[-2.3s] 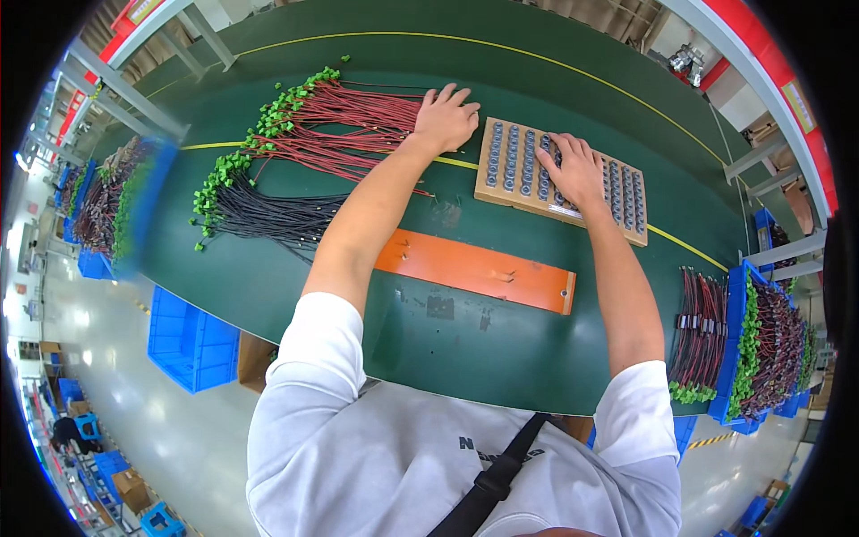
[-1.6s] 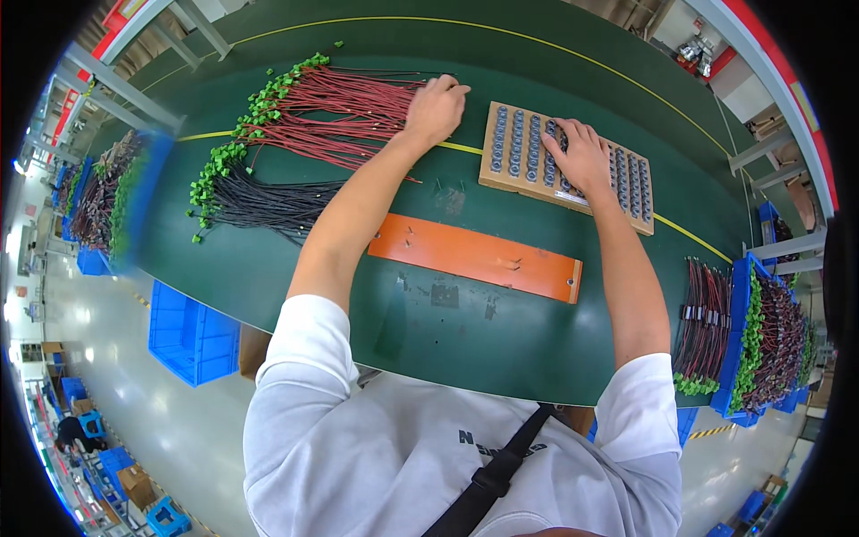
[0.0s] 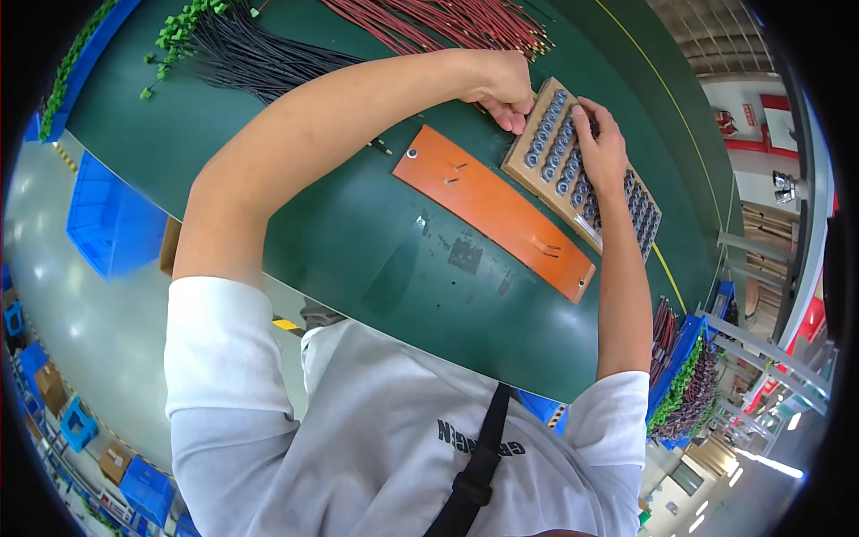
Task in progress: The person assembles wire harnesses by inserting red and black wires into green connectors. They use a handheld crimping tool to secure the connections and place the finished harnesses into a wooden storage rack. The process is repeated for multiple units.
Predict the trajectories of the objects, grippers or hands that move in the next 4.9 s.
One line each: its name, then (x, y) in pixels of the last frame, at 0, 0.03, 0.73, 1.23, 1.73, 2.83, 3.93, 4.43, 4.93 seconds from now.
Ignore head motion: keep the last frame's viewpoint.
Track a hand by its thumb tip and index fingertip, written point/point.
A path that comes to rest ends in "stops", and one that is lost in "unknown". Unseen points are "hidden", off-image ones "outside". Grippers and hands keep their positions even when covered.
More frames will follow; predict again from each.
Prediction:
left hand: (526, 106)/(525, 110) (525, 104)/(524, 109) (543, 71)/(548, 71) (488, 154)/(486, 147) (485, 144)/(472, 141) (498, 121)/(504, 116) (500, 128)/(514, 121) (505, 110)/(513, 110) (504, 118)/(515, 112)
right hand: (575, 110)/(580, 102) (575, 110)/(580, 102) (573, 109)/(577, 100) (571, 109)/(578, 96) (577, 97)/(580, 98) (577, 90)/(582, 90) stops

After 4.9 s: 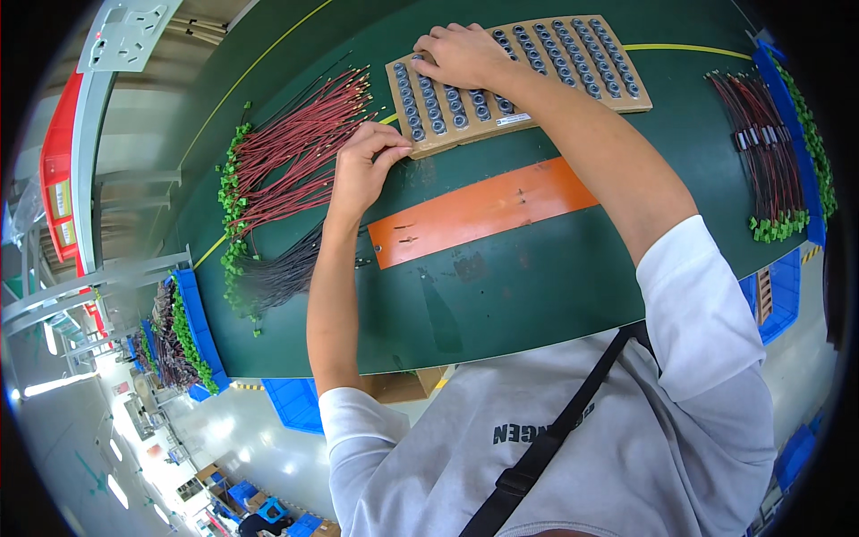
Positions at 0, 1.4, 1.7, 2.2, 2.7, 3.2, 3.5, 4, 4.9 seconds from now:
clear plastic cover film with cardboard backing: (521, 70) (523, 59) (489, 64) (497, 65) (488, 46) (490, 43) (483, 48) (486, 50) (483, 41)
left hand: (405, 149)/(404, 138) (459, 159)/(429, 128) (459, 160)/(430, 129) (472, 105)/(418, 89) (474, 108)/(423, 95) (467, 76)/(449, 63) (491, 108)/(481, 94) (485, 120)/(481, 112) (482, 121)/(490, 106)
right hand: (417, 62)/(425, 48) (423, 105)/(436, 98) (441, 45)/(451, 56) (406, 75)/(429, 68) (468, 3)/(466, 14) (452, 28)/(472, 27) (449, 30)/(469, 35) (451, 22)/(462, 31) (434, 26)/(452, 24)

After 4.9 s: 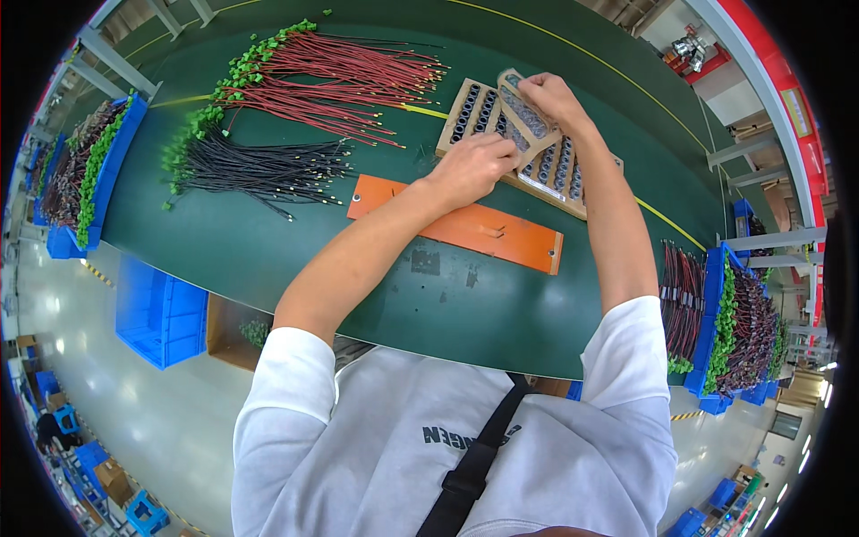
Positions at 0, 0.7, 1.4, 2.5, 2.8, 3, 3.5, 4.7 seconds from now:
clear plastic cover film with cardboard backing: (528, 118) (538, 127) (547, 136) (571, 148) (593, 157) (609, 163) (612, 164) (686, 206)
left hand: (500, 166)/(513, 161) (505, 170)/(514, 159) (504, 162)/(513, 153) (520, 124)/(519, 105) (533, 135)/(518, 103) (535, 136)/(519, 104) (536, 133)/(519, 104) (579, 176)/(579, 147)
right hand: (517, 84)/(524, 92) (550, 95)/(555, 106) (564, 110)/(561, 119) (605, 122)/(603, 133) (627, 139)/(627, 147) (652, 144)/(648, 150) (655, 154)/(650, 162) (752, 213)/(747, 214)

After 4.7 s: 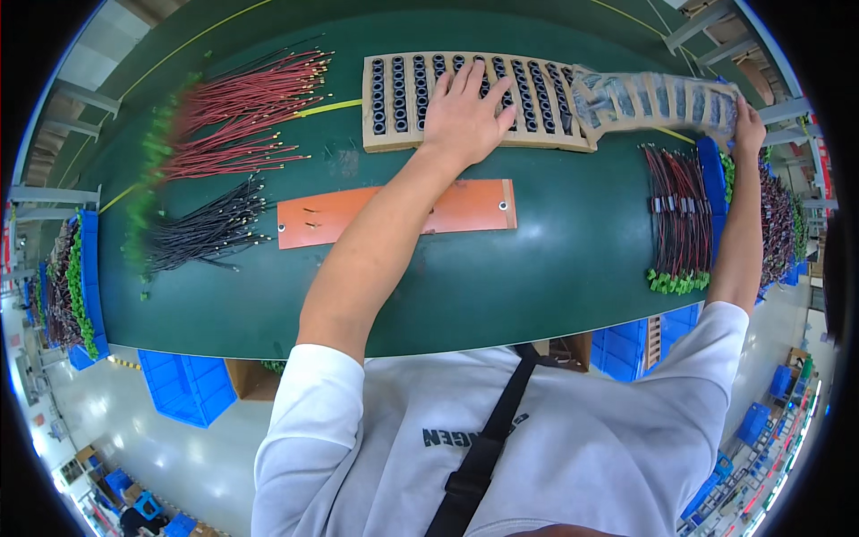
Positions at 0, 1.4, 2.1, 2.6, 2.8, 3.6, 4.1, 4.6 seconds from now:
clear plastic cover film with cardboard backing: (655, 103) (745, 378) (666, 328) stops
narrow cardboard strip: (580, 101) (580, 101) (580, 101) (580, 101) (580, 101) (591, 107) (666, 281) (679, 379)
dark cylindrical ferrite core: hidden (596, 65) (585, 53) (578, 46) (575, 43) hidden hidden hidden
left hand: (512, 111)/(503, 79) (488, 106)/(488, 76) (472, 98)/(470, 71) (560, 39)/(584, 40) (555, 39)/(566, 36) (553, 142)/(556, 128) (553, 116)/(563, 101) (561, 132)/(574, 123)
right hand: (731, 93)/(726, 95) (707, 418)/(702, 415) (660, 353)/(667, 358) (612, 379)/(616, 376) (579, 394)/(583, 387) (593, 106)/(586, 86) (753, 121)/(744, 112) (679, 374)/(679, 373)

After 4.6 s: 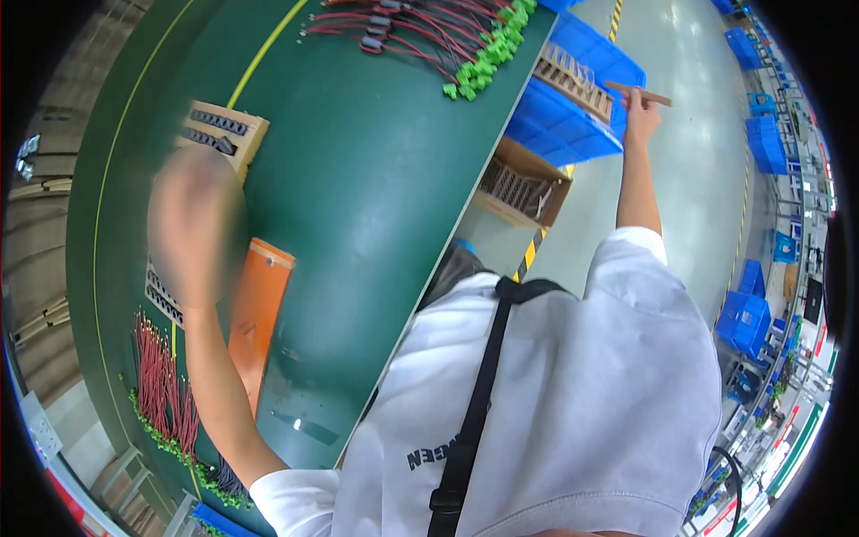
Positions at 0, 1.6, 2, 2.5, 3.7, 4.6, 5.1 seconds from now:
dark cylindrical ferrite core: hidden hidden (274, 159) (273, 169) (272, 172) (270, 174) (268, 179)
red wire with green connector: hidden hidden (200, 458) (187, 462) (211, 461) (216, 454) (167, 508)
left hand: (209, 176)/(205, 156) (240, 452)/(230, 445) (211, 467)/(203, 461) (192, 467)/(189, 461) (224, 452)/(216, 445) (221, 440)/(218, 438) outside
right hand: (633, 89)/(632, 88) (274, 176)/(274, 166) (271, 170)/(272, 159) (273, 176)/(271, 165) (269, 181)/(267, 169) stops

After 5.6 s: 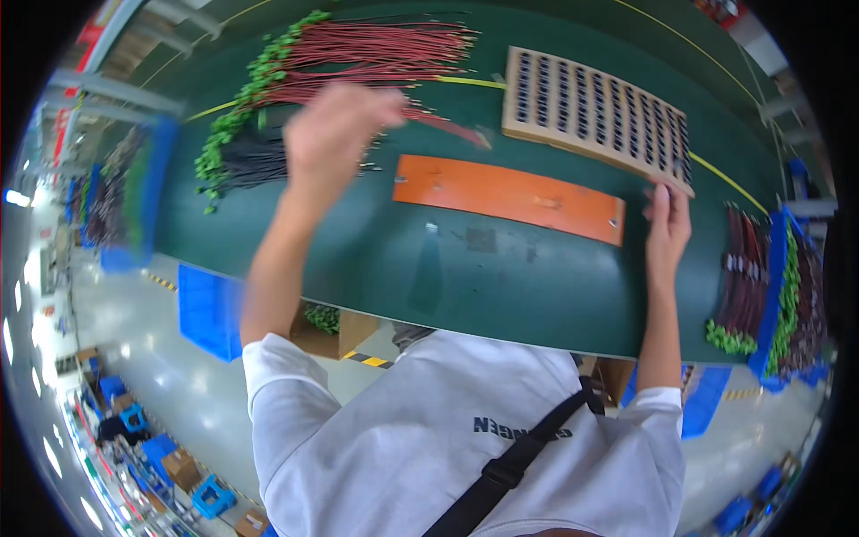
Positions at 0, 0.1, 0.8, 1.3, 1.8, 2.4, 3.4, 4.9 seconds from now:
dark cylindrical ferrite core: (643, 190) (642, 188) (590, 180) (574, 187) (542, 203) (580, 194) (502, 180) (476, 181)
red wire with green connector: (423, 117) (408, 184) (461, 198) (453, 203) (471, 210) (540, 201) (550, 181) (536, 181)
black wire with green connector: (416, 121) (399, 199) (461, 203) (452, 207) (471, 212) (539, 203) (546, 184) (544, 182)
left hand: (374, 109)/(387, 103) (461, 169)/(469, 161) (515, 200)/(515, 192) (508, 202)/(509, 196) (520, 209)/(522, 204) (494, 212)/(495, 201) (432, 190)/(441, 175) (427, 197)/(427, 177)
right hand: (661, 189)/(654, 178) (654, 182)/(635, 168) (601, 179)/(586, 157) (586, 187)/(570, 163) (565, 196)/(545, 169) (607, 186)/(575, 182) (516, 169)/(494, 163) (488, 172)/(470, 173)

